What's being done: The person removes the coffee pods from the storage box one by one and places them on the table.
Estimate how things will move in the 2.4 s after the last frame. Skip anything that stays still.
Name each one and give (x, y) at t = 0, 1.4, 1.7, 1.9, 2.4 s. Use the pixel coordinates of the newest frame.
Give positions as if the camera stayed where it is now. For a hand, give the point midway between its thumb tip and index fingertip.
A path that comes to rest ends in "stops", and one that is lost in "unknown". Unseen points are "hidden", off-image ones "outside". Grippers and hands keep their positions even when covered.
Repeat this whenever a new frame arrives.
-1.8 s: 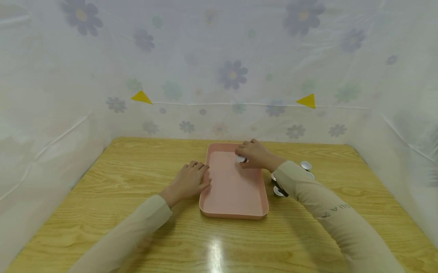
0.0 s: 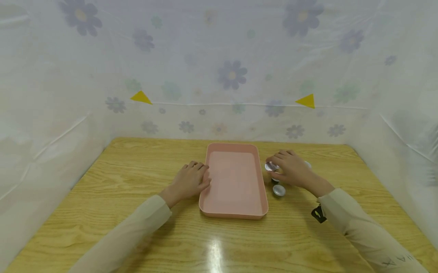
coffee pod with silver foil lid: (272, 167) (292, 183) (292, 185) (293, 187) hidden
right hand: (269, 168) (293, 185) stops

